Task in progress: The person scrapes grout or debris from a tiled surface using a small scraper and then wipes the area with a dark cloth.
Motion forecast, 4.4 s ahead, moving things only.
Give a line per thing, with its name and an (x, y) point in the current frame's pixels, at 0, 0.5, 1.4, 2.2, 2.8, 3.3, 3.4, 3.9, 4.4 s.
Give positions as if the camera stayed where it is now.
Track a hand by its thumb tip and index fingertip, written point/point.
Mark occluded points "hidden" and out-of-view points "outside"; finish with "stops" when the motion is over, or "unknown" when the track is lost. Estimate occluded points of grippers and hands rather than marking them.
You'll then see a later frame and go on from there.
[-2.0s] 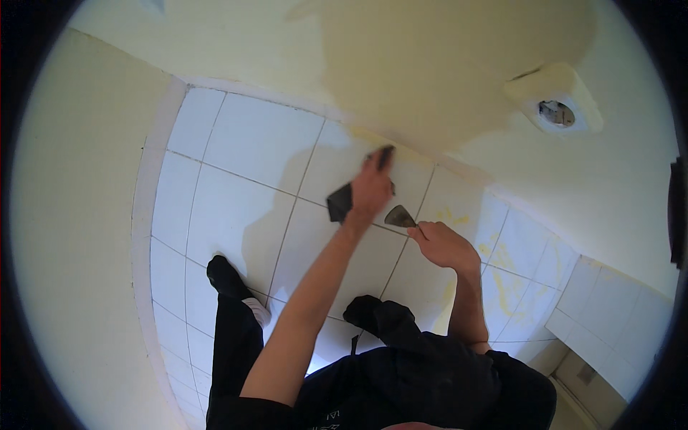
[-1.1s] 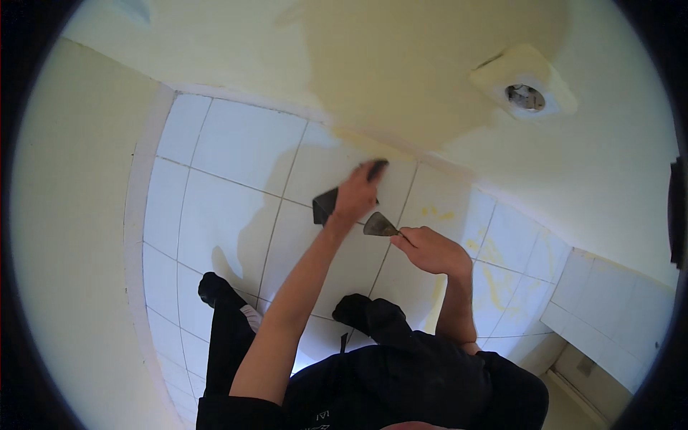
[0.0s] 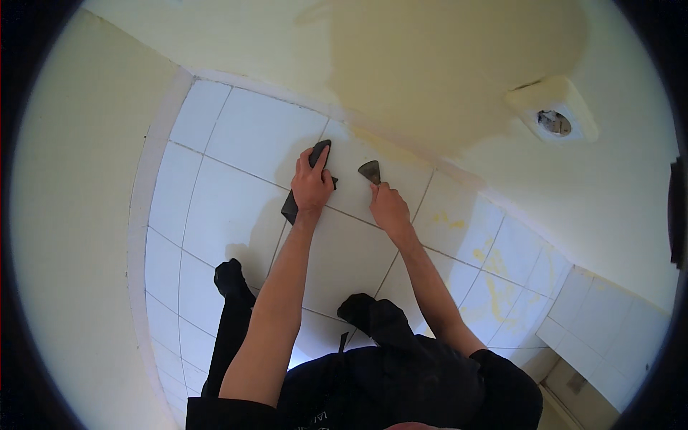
small metal scraper: (373, 175) (373, 172) (371, 169) (377, 171) (371, 172) (364, 164) stops
right hand: (374, 185)/(381, 194) (373, 181)/(379, 191) (370, 180)/(376, 190) (376, 178)/(383, 188) (370, 178)/(377, 188) (364, 176)/(370, 186) stops

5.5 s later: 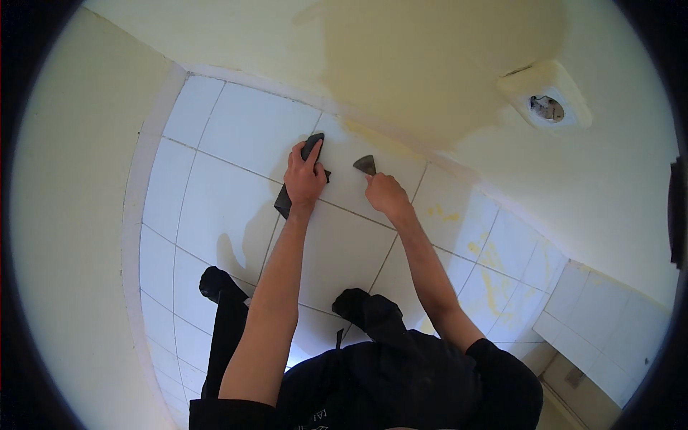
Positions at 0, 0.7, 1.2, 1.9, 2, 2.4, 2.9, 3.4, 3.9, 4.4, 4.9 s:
dark cloth: (301, 176) (302, 176) (301, 175) (302, 176) (302, 176) (314, 171) (347, 231) (308, 189) (361, 236) (274, 175) (345, 215)
small metal scraper: (368, 168) (373, 166) (362, 156) (359, 157) (359, 153) (377, 196) (398, 220) (407, 214) (405, 201) (407, 196) (403, 212)
left hand: (315, 164)/(320, 142) (315, 163)/(320, 141) (313, 163)/(319, 142) (315, 164)/(320, 141) (314, 164)/(320, 141) (323, 155)/(316, 128) (384, 244)/(405, 234) (327, 180)/(333, 153) (395, 244)/(412, 233) (282, 160)/(283, 135) (379, 219)/(396, 200)
right hand: (369, 178)/(375, 187) (372, 176)/(379, 185) (362, 171)/(367, 181) (359, 167)/(364, 176) (357, 166)/(362, 174) (380, 205)/(388, 216) (408, 231)/(420, 244) (414, 225)/(426, 240) (411, 216)/(422, 227) (413, 206)/(422, 221) (411, 219)/(423, 234)

